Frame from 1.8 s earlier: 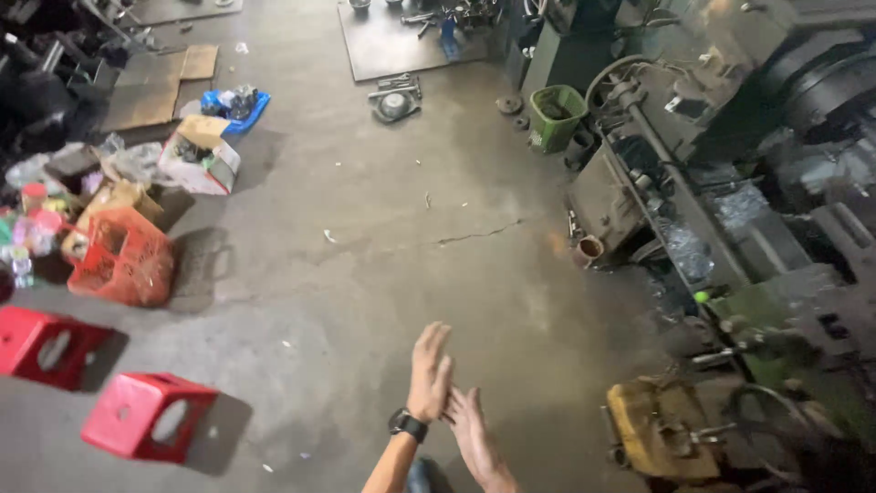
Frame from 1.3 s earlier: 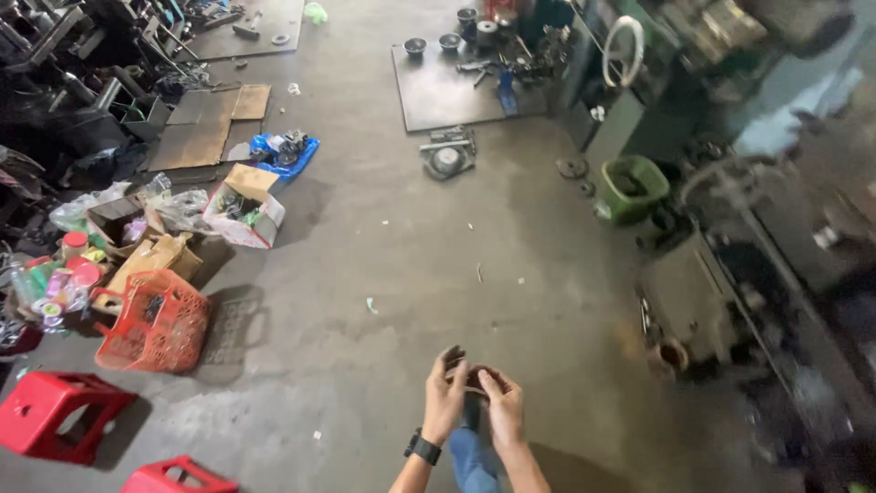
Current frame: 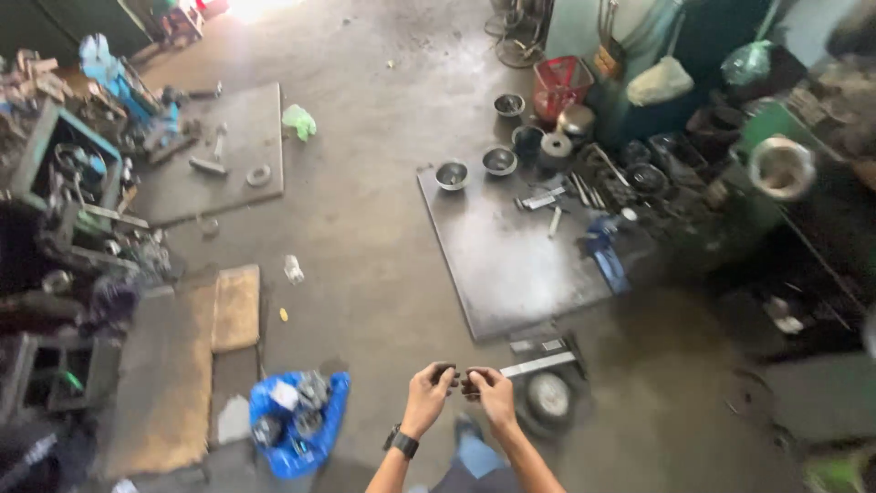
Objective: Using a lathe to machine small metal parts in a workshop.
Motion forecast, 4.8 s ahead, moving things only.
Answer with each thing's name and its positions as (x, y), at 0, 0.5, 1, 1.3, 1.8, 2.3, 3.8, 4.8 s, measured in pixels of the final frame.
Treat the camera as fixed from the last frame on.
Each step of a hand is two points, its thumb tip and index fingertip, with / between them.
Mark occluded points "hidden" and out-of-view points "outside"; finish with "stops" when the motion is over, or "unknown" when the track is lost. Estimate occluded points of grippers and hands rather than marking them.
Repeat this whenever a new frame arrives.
steel bowl of dark metal parts: (509, 104) (509, 104) (509, 104) (509, 104) (509, 104) (509, 104) (551, 172) (602, 374)
empty steel bowl: (500, 162) (500, 162) (500, 162) (500, 162) (500, 162) (500, 162) (563, 241) (510, 478)
small metal cylinder: hidden (527, 159) (527, 159) (527, 159) (527, 159) (642, 247) hidden hidden
left hand: (450, 370)/(454, 367) (395, 230)/(401, 232) (439, 152)/(441, 157) (464, 146)/(466, 152) (537, 161)/(539, 164) (609, 206)/(610, 209) (538, 129)/(533, 135) (591, 337)/(582, 339)
right hand: (473, 373)/(467, 370) (433, 238)/(433, 238) (468, 193)/(466, 194) (480, 176)/(478, 178) (555, 221)/(558, 224) (644, 237)/(648, 244) (548, 214)/(546, 219) (497, 433)/(495, 429)

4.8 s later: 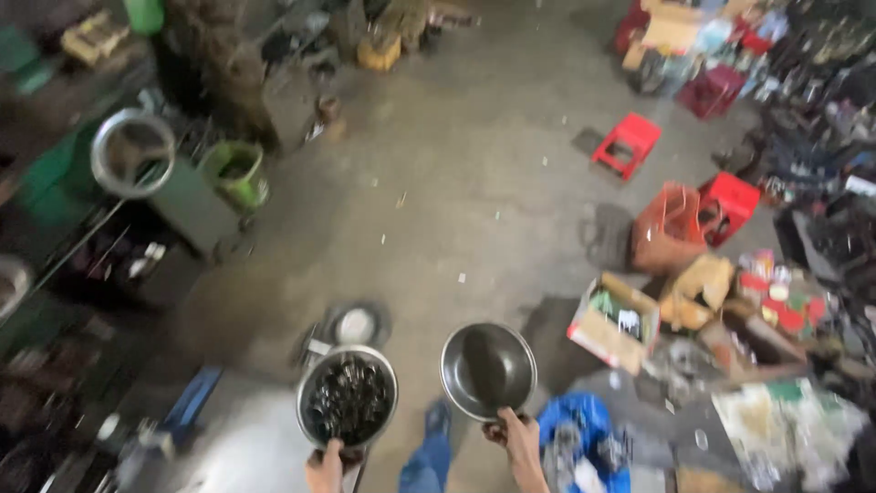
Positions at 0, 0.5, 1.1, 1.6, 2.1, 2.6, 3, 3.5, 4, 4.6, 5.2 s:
steel bowl of dark metal parts: (348, 396) (443, 177) (474, 53) outside outside outside outside outside outside outside outside
empty steel bowl: (489, 371) (543, 159) (549, 0) outside outside outside outside outside outside outside outside
left hand: (338, 432)/(345, 436) (420, 245)/(421, 251) (454, 124)/(454, 129) (494, 23)/(494, 29) outside outside outside outside outside outside outside
right hand: (503, 403)/(500, 407) (549, 236)/(547, 242) (552, 87)/(548, 95) (577, 18)/(574, 24) outside outside outside outside outside outside outside

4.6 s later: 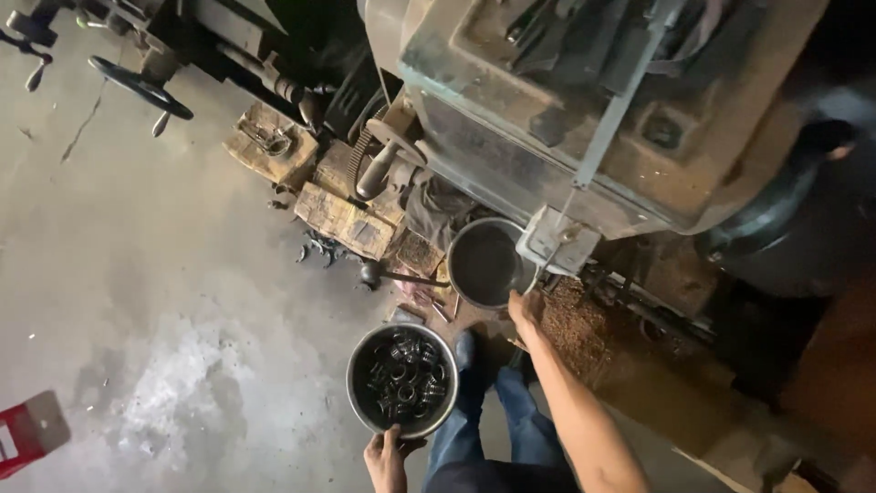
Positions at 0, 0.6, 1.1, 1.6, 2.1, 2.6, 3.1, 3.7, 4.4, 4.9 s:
steel bowl of dark metal parts: (401, 381) (413, 364) (497, 374) (598, 385) outside outside outside outside outside outside
empty steel bowl: (490, 263) (521, 307) stops
bunch of dark lathe tool bits: (698, 27) (698, 27) (698, 27) (698, 27) (698, 27) (698, 27) (698, 27) outside outside outside
right hand: (513, 290)/(524, 295) (528, 318)/(535, 325) outside outside outside outside outside outside outside (875, 366)/outside

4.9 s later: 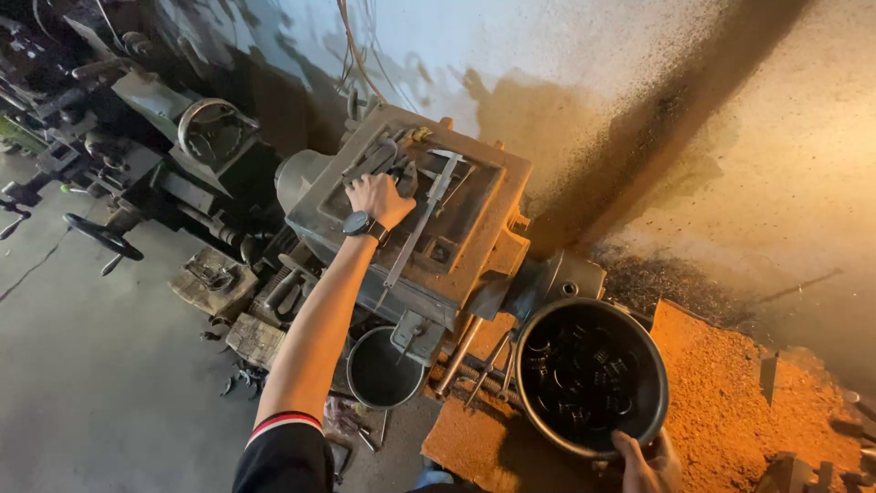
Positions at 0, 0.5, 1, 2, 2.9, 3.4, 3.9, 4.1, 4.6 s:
steel bowl of dark metal parts: (590, 377) (553, 363) (504, 186) (475, 135) (451, 129) (451, 129) hidden hidden hidden
dark cylindrical metal tool: hidden (378, 180) (403, 169) (387, 160) (373, 142) (373, 142) hidden hidden hidden
left hand: (410, 202)/(387, 192) (438, 190)/(428, 179) (407, 178)/(400, 182) (383, 207)/(372, 208) (403, 194)/(397, 193) (413, 190)/(414, 173) outside outside outside
right hand: (619, 436)/(630, 418) (592, 420)/(597, 404) (541, 239)/(546, 233) (504, 179)/(499, 186) (500, 256)/(504, 252) (483, 285)/(482, 277) outside outside outside

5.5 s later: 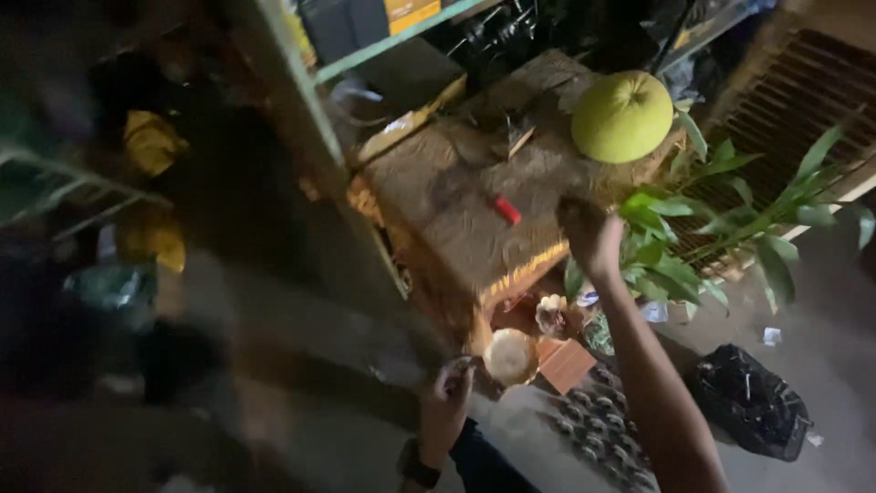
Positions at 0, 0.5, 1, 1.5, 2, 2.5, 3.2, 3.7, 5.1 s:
left hand: (471, 371)/(468, 361) (437, 381)/(439, 376) (470, 351)/(476, 345) (468, 345)/(474, 343) (461, 345)/(468, 342) (464, 361)/(471, 362) outside outside outside
right hand: (560, 214)/(562, 209) (531, 216)/(529, 202) (515, 244)/(521, 239) (562, 265)/(568, 252) (570, 277)/(574, 276) (547, 310)/(557, 300) outside outside outside

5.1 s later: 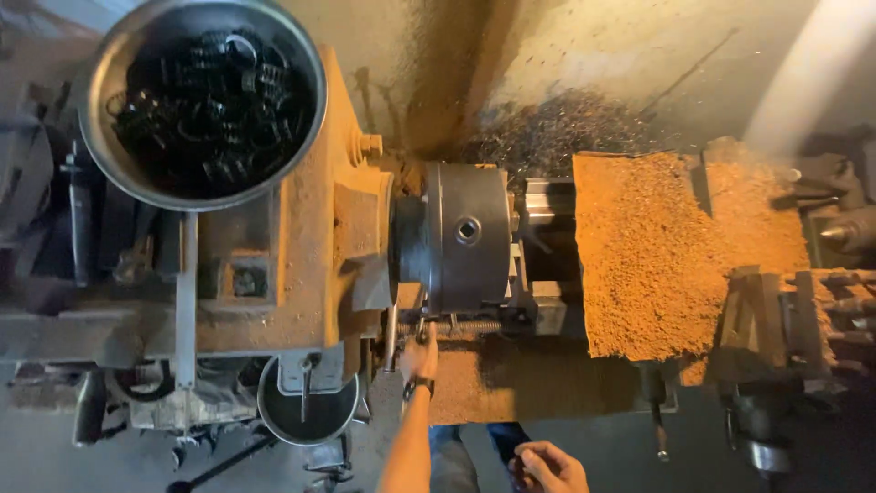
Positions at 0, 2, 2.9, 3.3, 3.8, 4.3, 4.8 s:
left hand: (433, 324)/(422, 337) outside outside outside outside outside outside
right hand: (528, 447)/(521, 447) (374, 431)/(371, 424) outside outside outside outside outside

